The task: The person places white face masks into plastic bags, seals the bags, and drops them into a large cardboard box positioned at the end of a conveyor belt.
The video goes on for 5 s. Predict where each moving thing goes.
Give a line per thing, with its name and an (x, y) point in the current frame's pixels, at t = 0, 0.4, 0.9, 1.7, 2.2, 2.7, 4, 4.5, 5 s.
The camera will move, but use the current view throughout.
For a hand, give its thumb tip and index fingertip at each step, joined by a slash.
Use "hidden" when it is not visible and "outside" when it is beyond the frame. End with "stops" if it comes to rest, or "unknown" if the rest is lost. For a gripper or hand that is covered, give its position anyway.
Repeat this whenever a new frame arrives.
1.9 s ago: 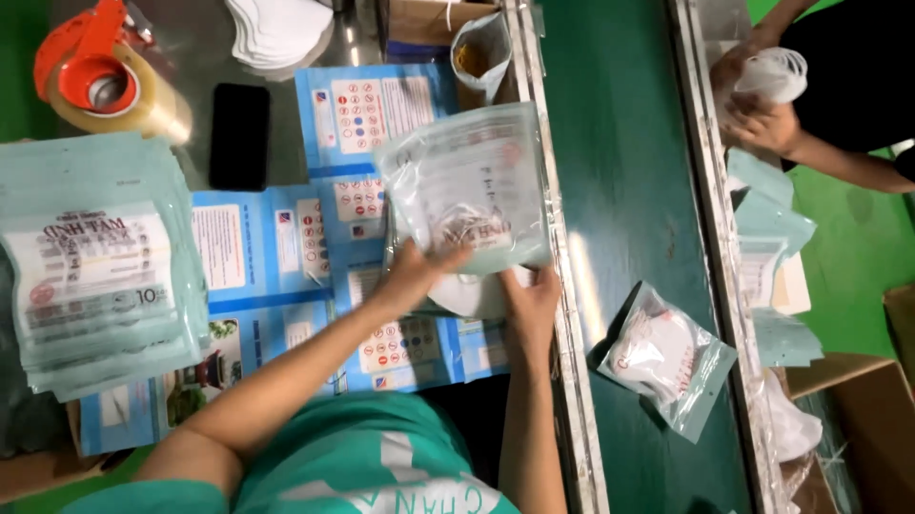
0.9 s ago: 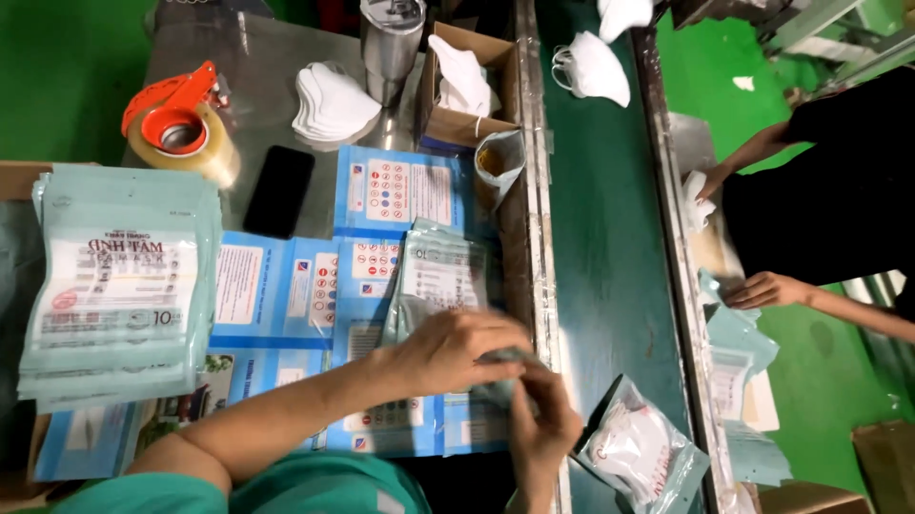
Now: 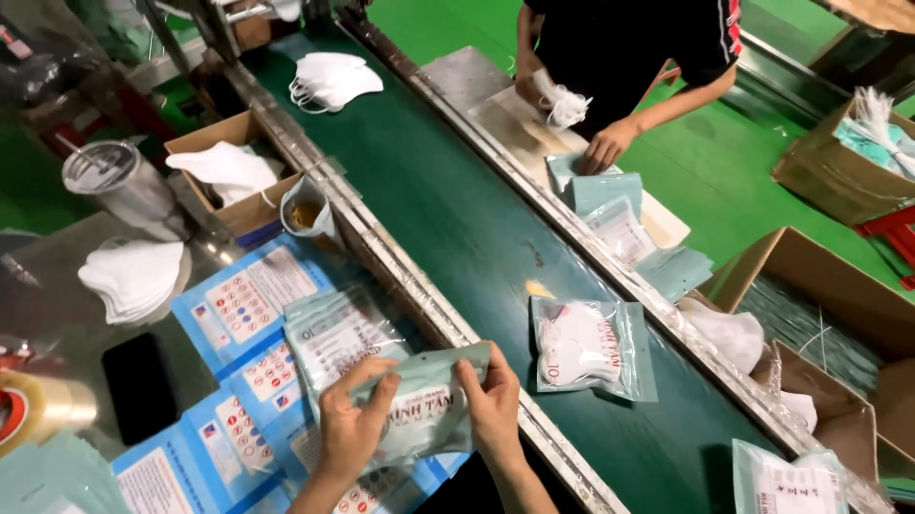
teal printed plastic mask bag: (426, 405) (420, 419) (645, 420) (757, 456) stops
small stack of empty teal bags: (340, 340) (340, 340) (340, 340) (334, 345) (320, 368) (350, 367) (339, 376) (323, 353) (323, 353)
stack of white face masks: (336, 80) (336, 80) (336, 80) (336, 80) (336, 80) (336, 80) (393, 125) (425, 274) (533, 330)
left hand: (395, 374)/(395, 370) (418, 388)/(414, 384) (421, 373)/(407, 338) (297, 377)/(275, 347) (288, 382)/(283, 365) (315, 395)/(324, 376) (310, 396)/(299, 380) (412, 288)/(380, 227) (509, 349)/(505, 267)
right hand: (457, 363)/(457, 361) (448, 378)/(452, 386) (603, 391)/(616, 393) (388, 361)/(399, 326) (398, 351)/(394, 330) (357, 371)/(355, 349) (396, 155)/(358, 94) (460, 278)/(428, 253) (526, 346)/(574, 296)

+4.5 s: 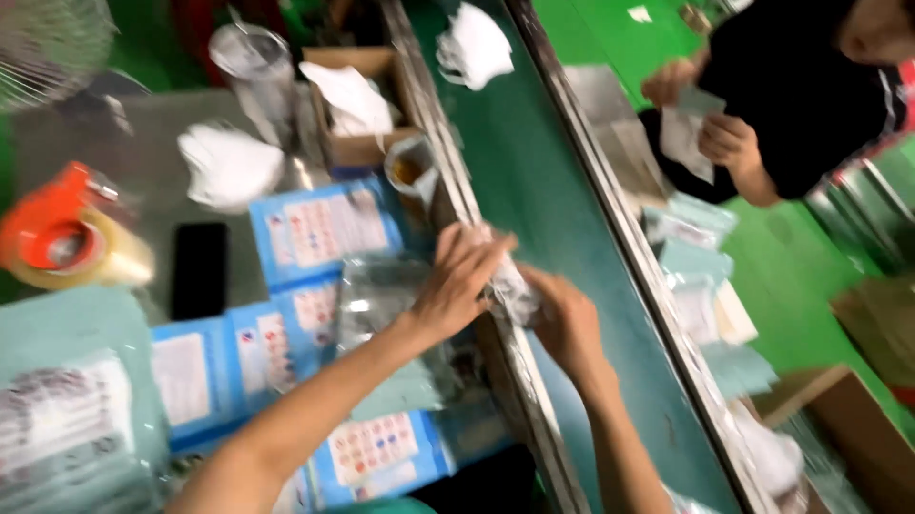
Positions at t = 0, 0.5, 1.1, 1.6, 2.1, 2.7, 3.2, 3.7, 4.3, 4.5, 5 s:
stack of white face masks: (508, 286) (590, 380) (602, 390) (603, 394) (588, 395) (601, 393) (472, 356) (413, 369) (431, 351) (433, 335) (444, 313)
teal printed plastic mask bag: hidden (389, 312) (389, 312) (389, 312) (389, 312) (389, 312) (373, 297) (404, 320) (409, 294) (422, 304) (439, 305)
left hand: (496, 295)/(496, 228) (555, 387)/(586, 309) (572, 404)/(596, 315) (578, 394)/(600, 322) (560, 416)/(585, 331) (537, 405)/(562, 359) (380, 349)/(383, 344) (391, 340)/(390, 333) (428, 356)/(422, 344) (436, 341)/(435, 323) (474, 416)/(478, 388)
right hand: (543, 304)/(523, 268) (577, 393)/(644, 364) (584, 399)/(663, 366) (580, 399)/(669, 373) (555, 415)/(646, 366) (607, 411)/(620, 386) (503, 364)/(503, 349) (430, 361)/(440, 349) (464, 344)/(482, 325) (476, 359)/(480, 342) (492, 360)/(479, 344)

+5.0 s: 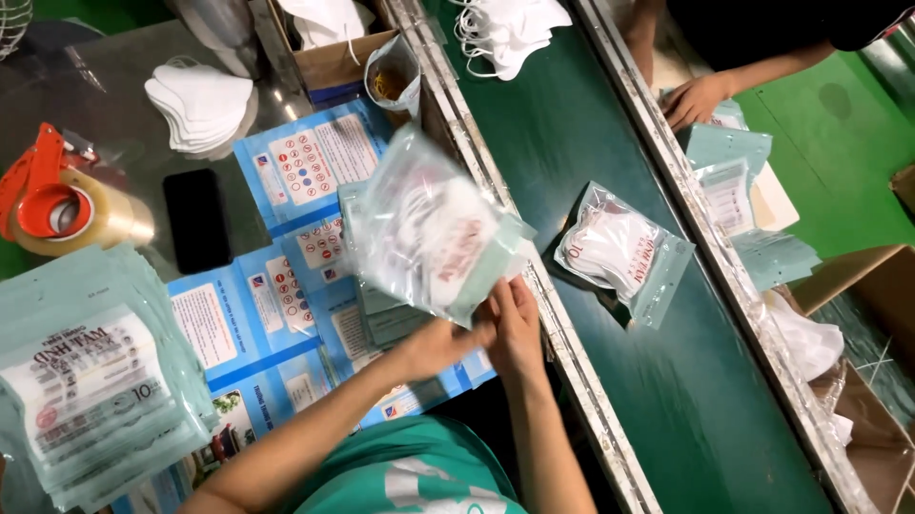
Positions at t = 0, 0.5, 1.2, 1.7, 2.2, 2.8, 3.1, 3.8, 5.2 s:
teal printed plastic mask bag: (436, 228) (432, 285) (502, 308) (501, 330) (754, 423) hidden hidden hidden hidden
stack of white face masks: (510, 31) (510, 31) (510, 31) (510, 31) (510, 31) (510, 31) (565, 105) (623, 245) (602, 251)
left hand: (488, 334)/(490, 308) (483, 297)/(488, 285) (456, 270)/(461, 271) (479, 293)/(476, 302) (396, 284)/(354, 243) (340, 266)/(288, 234) (429, 249)/(405, 195) (579, 278)/(605, 191) (575, 249)/(584, 212)
right hand: (500, 278)/(485, 263) (480, 322)/(481, 307) (566, 301)/(571, 284) (552, 305)/(552, 311) (675, 393)/(704, 384) (511, 225)/(516, 154) (541, 135)/(523, 80) (583, 282)/(657, 225) (590, 288)/(647, 238)

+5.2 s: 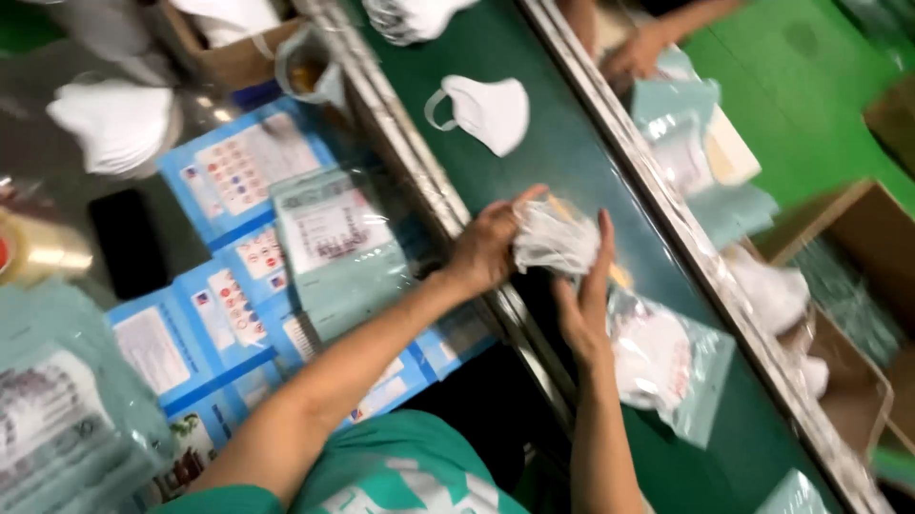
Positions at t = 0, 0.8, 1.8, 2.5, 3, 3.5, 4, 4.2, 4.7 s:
stack of white face masks: (555, 237) (426, 257) (395, 255) (409, 203) hidden hidden hidden hidden hidden
teal printed plastic mask bag: (337, 236) (332, 220) (368, 200) (396, 204) (385, 308) (447, 337) (447, 349) (447, 334) (423, 347)
left hand: (537, 234)/(546, 194) (359, 260)/(362, 254) (370, 284)/(352, 270) (433, 307)/(435, 282) (426, 309)/(428, 292) (411, 287)/(407, 274) (431, 299)/(431, 292) (434, 303)/(436, 290) (438, 338)/(432, 323)
right hand: (553, 274)/(607, 217) (458, 257)/(465, 232) (421, 257)/(426, 241) (454, 262)/(447, 245) (441, 328)/(444, 301) (533, 293)/(535, 287) (506, 305)/(507, 308) (509, 310)/(510, 317) (460, 344)/(465, 335)

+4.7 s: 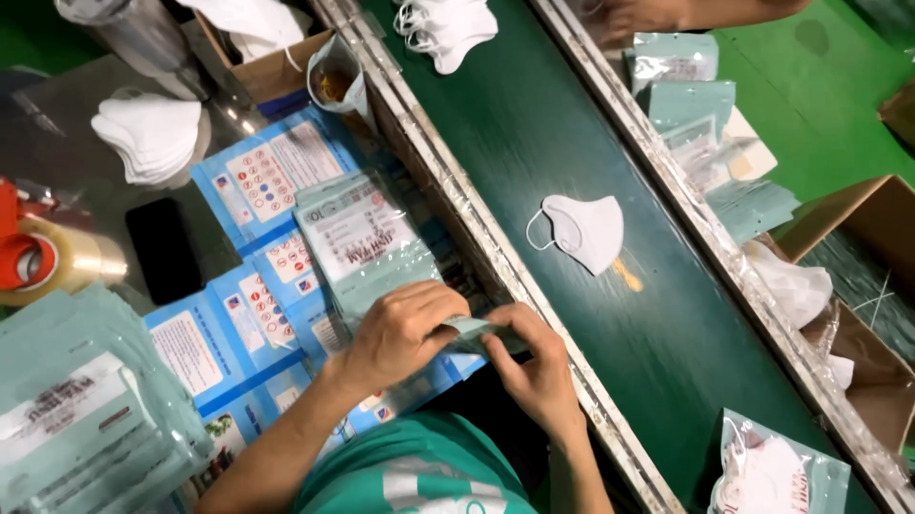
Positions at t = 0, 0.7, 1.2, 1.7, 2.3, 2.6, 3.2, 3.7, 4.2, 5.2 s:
teal printed plastic mask bag: (460, 334) (473, 304) (832, 427) (872, 419) (872, 419) (873, 369) hidden hidden hidden hidden
single white face mask: (583, 231) (583, 231) (583, 231) (563, 221) (622, 131) (622, 131) (622, 131) (622, 131) hidden hidden
stack of white face masks: (448, 29) (448, 29) (448, 29) (448, 29) (448, 29) (448, 29) (448, 29) (525, 102) (510, 205) (615, 244)
left hand: (466, 331)/(461, 315) (434, 262)/(435, 275) (513, 303)/(524, 288) (440, 322)/(448, 309) (436, 309)/(443, 287) (460, 308)/(468, 285) (466, 322)/(474, 300) (451, 317)/(458, 292) (491, 204)/(502, 153) (565, 287)/(586, 217)
right hand: (486, 337)/(490, 329) (592, 362)/(593, 361) (817, 462)/(792, 418) (594, 190)/(602, 189) (729, 208)/(771, 164) (875, 398)/(873, 376) outside (533, 161)/(511, 95) (538, 227)/(528, 179) (582, 285)/(664, 225)

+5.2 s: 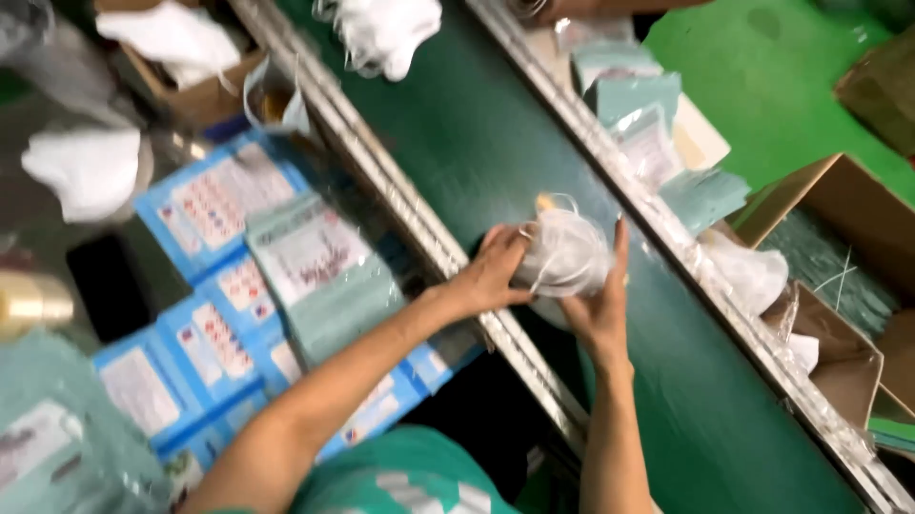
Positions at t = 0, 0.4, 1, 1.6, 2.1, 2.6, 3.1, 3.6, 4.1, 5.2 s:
stack of white face masks: (563, 253) (541, 269) (415, 278) (351, 296) (341, 266) (362, 225) hidden hidden hidden hidden
teal printed plastic mask bag: (320, 264) (320, 264) (311, 247) (306, 235) (324, 212) (364, 221) (388, 310) (412, 340) (638, 347) (700, 395)
stack of white face masks: (386, 31) (386, 31) (386, 31) (386, 31) (386, 31) (386, 31) (386, 31) (386, 31) (386, 31) (478, 123)
left hand: (530, 293)/(543, 220) (508, 284)/(510, 226) (346, 283)/(351, 274) (324, 265)/(316, 250) (353, 276)/(339, 250) (428, 330)/(434, 330) (376, 304)/(378, 292) (391, 306)/(384, 307) (441, 319)/(433, 277) (477, 213)/(467, 146)
right hand: (543, 292)/(620, 225) (567, 280)/(572, 248) (461, 266)/(459, 254) (370, 272)/(380, 262) (391, 257)/(403, 236) (433, 271)/(424, 270) (447, 307)/(453, 285) (488, 297)/(485, 290) (636, 372)/(641, 370) (495, 165)/(483, 144)

